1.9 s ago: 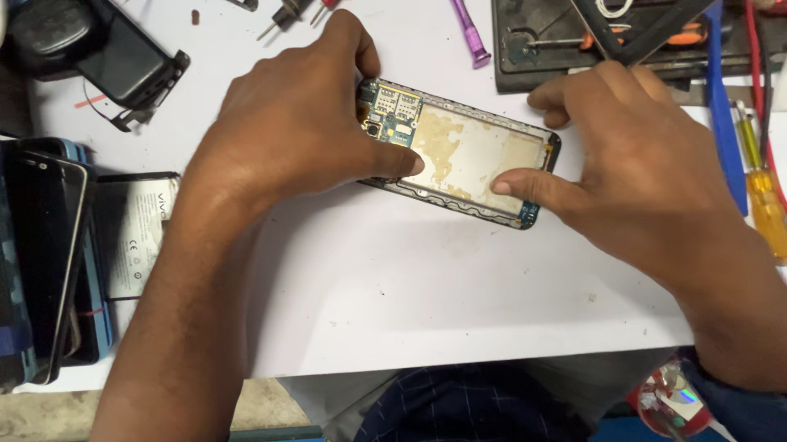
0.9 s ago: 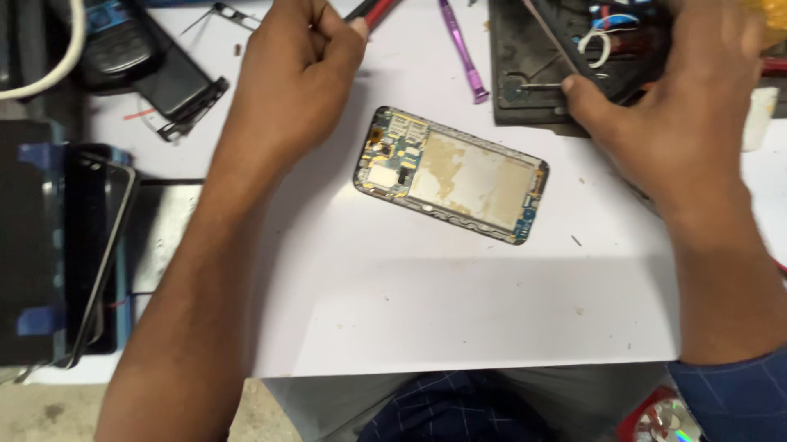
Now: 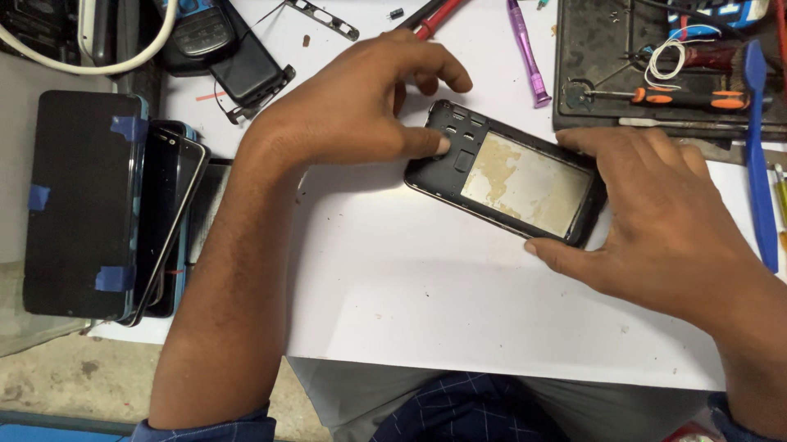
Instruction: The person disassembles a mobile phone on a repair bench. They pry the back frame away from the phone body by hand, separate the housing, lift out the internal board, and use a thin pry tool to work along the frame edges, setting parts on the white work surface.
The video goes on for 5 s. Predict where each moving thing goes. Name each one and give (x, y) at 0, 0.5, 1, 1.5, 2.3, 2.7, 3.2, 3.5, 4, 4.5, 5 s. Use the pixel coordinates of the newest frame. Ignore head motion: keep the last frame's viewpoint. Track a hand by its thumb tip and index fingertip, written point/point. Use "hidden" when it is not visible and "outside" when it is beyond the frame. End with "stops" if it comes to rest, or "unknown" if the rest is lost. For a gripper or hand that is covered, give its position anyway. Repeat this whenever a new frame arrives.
smartphone with cracked white-bordered screen: (504, 178) (516, 165) (571, 181) (574, 196) (573, 193) (570, 195) (566, 193) (568, 201) (649, 175) (641, 172) (611, 140)
black phone back frame: (504, 174) (520, 162) (579, 178) (582, 195) (580, 192) (576, 194) (572, 192) (574, 202) (658, 175) (648, 173) (614, 140)
left hand: (441, 150)/(458, 86) (441, 162)/(473, 84) (496, 178)/(527, 104) (508, 213)/(535, 120) (506, 201)/(518, 105) (509, 199)/(520, 116) (501, 200)/(504, 132) (506, 210)/(509, 136) (608, 162)/(615, 137) (585, 141)/(595, 117) (543, 91)/(547, 80)
right hand: (543, 254)/(580, 142) (557, 242)/(590, 132) (614, 265)/(652, 153) (601, 282)/(647, 168) (594, 270)/(641, 166) (588, 272)/(639, 167) (595, 268)/(633, 165) (595, 269)/(642, 162) (675, 182)/(702, 166) (683, 173)/(693, 165) (745, 132)/(715, 135)

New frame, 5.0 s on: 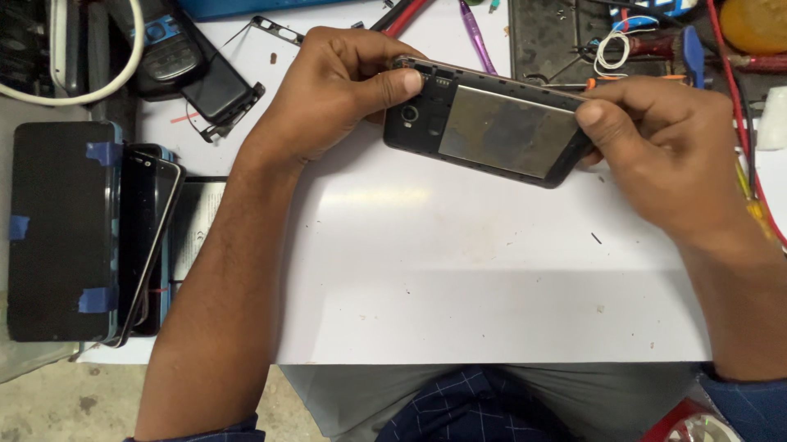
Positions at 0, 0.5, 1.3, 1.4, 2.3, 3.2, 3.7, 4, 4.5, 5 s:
smartphone with cracked white-bordered screen: (488, 123) (506, 56) (513, 116) (526, 127) (525, 148) (432, 172) (604, 42) (566, 47) (431, 116) (334, 85)
black phone back frame: (488, 123) (506, 56) (514, 111) (527, 121) (525, 144) (436, 169) (436, 150) (437, 138) (437, 116) (334, 85)
left hand: (416, 82)/(424, 71) (421, 41)/(434, 47) (495, 124)/(481, 103) (499, 134)/(487, 114) (516, 167)/(512, 137) (405, 151)/(402, 128) outside/(202, 9) outside/(357, 15) (439, 44)/(441, 73) (283, 50)/(358, 13)
right hand: (589, 108)/(577, 112) (596, 92)/(561, 102) (639, 82)/(628, 144) (635, 85)/(629, 120) (541, 168)/(569, 148) (472, 259)/(493, 251) (619, 111)/(589, 150) (578, 118)/(564, 156) (475, 235)/(495, 187) outside

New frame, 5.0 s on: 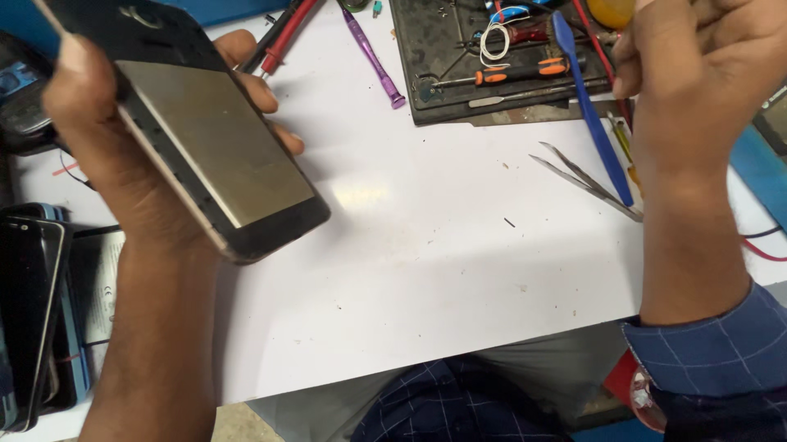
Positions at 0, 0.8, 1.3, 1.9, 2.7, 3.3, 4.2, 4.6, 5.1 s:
smartphone with cracked white-bordered screen: (191, 123) (145, 122) (138, 119) (151, 123) (366, 149) (383, 154) (391, 163) (259, 122) (169, 86)
black phone back frame: (191, 123) (145, 122) (138, 119) (151, 123) (367, 149) (387, 153) (396, 162) (263, 121) (172, 86)
flat metal file: (541, 114) (541, 114) hidden hidden hidden (507, 108) (490, 149) (520, 136) (520, 136)
red multimeter probe: (287, 37) (287, 37) (287, 37) (287, 37) (287, 37) (287, 37) (287, 37) (287, 37) (304, 61)
left hand: (98, 102)/(211, 43) (25, 126)/(136, 31) (1, 99)/(121, 17) (6, 102)/(130, 29) (314, 82)/(361, 91) (346, 123)/(376, 98) (376, 125)/(366, 96) (191, 58)/(255, 59) (64, 28)/(201, 71)
right hand: outside/(632, 39) (585, 14)/(584, 16) (463, 124)/(459, 105) (456, 110)/(461, 110) (481, 117)/(508, 107) (490, 120)/(504, 105) (428, 141)/(425, 121) (319, 48)/(275, 25) (296, 44)/(291, 35)

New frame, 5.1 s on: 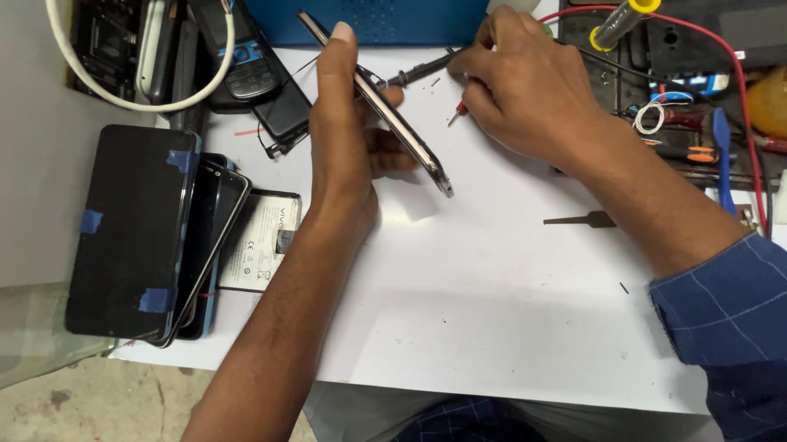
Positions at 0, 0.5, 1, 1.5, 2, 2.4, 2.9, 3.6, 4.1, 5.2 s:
smartphone with cracked white-bordered screen: (379, 103) (386, 108) (448, 153) (483, 182) (499, 180) (519, 173) (541, 142) (531, 149) (526, 160) (519, 181)
black phone back frame: (381, 103) (390, 108) (454, 154) (488, 183) (501, 180) (521, 173) (541, 142) (531, 149) (526, 160) (519, 181)
red multimeter probe: (467, 102) (485, 94) (519, 79) stops
black multimeter probe: (428, 68) (410, 72) (425, 69) stops
left hand: (342, 47)/(395, 94) (348, 38)/(380, 71) (436, 85)/(463, 87) (500, 135)/(493, 104) (513, 149)/(482, 93) (556, 199)/(501, 98) (507, 167)/(500, 105) (445, 116)/(466, 80) (444, 127)/(465, 93) (456, 140)/(477, 96)
right hand: (468, 87)/(464, 78) (429, 78)/(427, 72) (507, 183)/(518, 178) (532, 209)/(542, 210) (545, 250)/(512, 185) (548, 257)/(511, 183) (526, 236)/(570, 145) (506, 243)/(591, 146) (502, 247)/(590, 156) (572, 195)/(554, 185)

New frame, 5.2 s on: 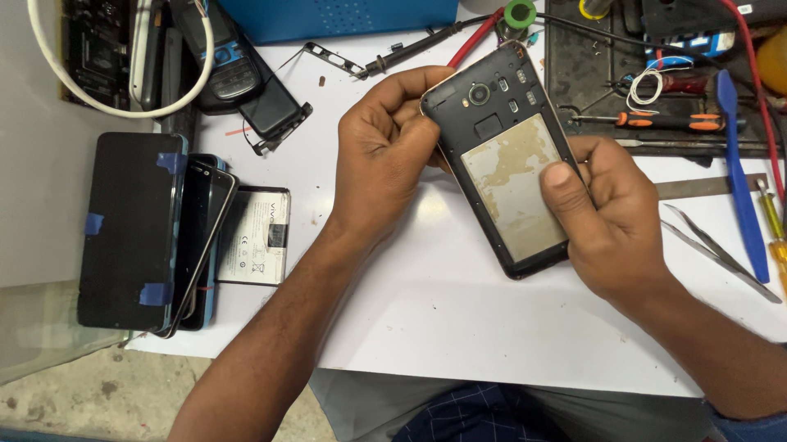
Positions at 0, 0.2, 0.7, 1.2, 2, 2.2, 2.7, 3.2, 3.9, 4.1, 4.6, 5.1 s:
smartphone with cracked white-bordered screen: (502, 160) (505, 156) (578, 108) (550, 192) (539, 203) (543, 203) (562, 208) (620, 192) (570, 160) (549, 178) (544, 192) (536, 197)
black phone back frame: (502, 160) (505, 156) (578, 108) (550, 192) (539, 203) (543, 203) (562, 208) (620, 182) hidden hidden hidden hidden
left hand: (433, 122)/(452, 75) (436, 119)/(454, 68) (492, 165)/(486, 125) (483, 161)/(497, 84) (485, 168)/(492, 100) (482, 168)/(496, 91) (512, 162)/(512, 75) (497, 150)/(478, 126) (484, 149)/(497, 90) (467, 139)/(482, 68) (467, 129)/(478, 93) (467, 132)/(478, 101)
right hand: (557, 171)/(543, 162) (559, 165)/(543, 157) (647, 103)/(604, 94) (591, 127)/(547, 139) (580, 145)/(539, 143) (585, 138)/(539, 146) (587, 134)/(533, 156) (629, 118)/(519, 159) (607, 118)/(554, 122) (577, 135)/(530, 133) (569, 147)/(524, 146) (561, 154)/(523, 152)

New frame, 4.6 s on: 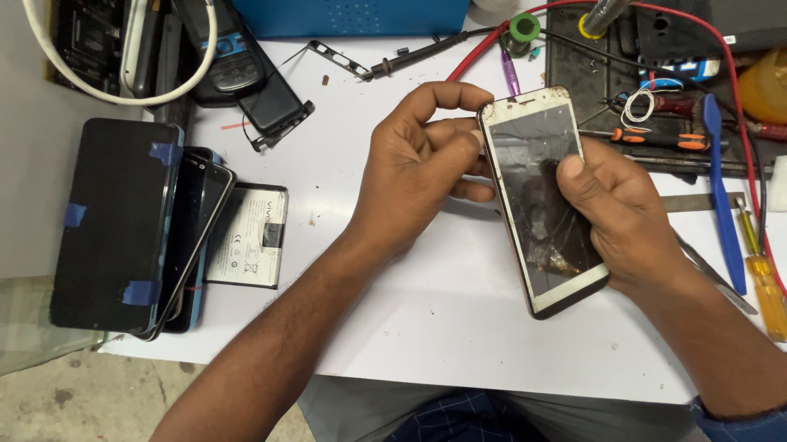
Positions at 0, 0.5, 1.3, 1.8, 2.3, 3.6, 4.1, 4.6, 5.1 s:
smartphone with cracked white-bordered screen: (545, 201) (536, 207) (549, 190) (553, 182) (590, 153) (598, 148) (595, 150) (596, 146) (598, 141)
left hand: (474, 136)/(485, 102) (472, 139)/(483, 110) (499, 166)/(514, 139) (510, 175)/(523, 144) (536, 212)/(549, 190) (530, 205)/(553, 202) (528, 219)/(544, 207) unknown
right hand: (571, 159)/(524, 156) (562, 165)/(522, 162) (581, 148)/(540, 149) (587, 145)/(546, 144) (632, 127)/(590, 127) (643, 118)/(592, 122) (641, 125)/(607, 127) unknown

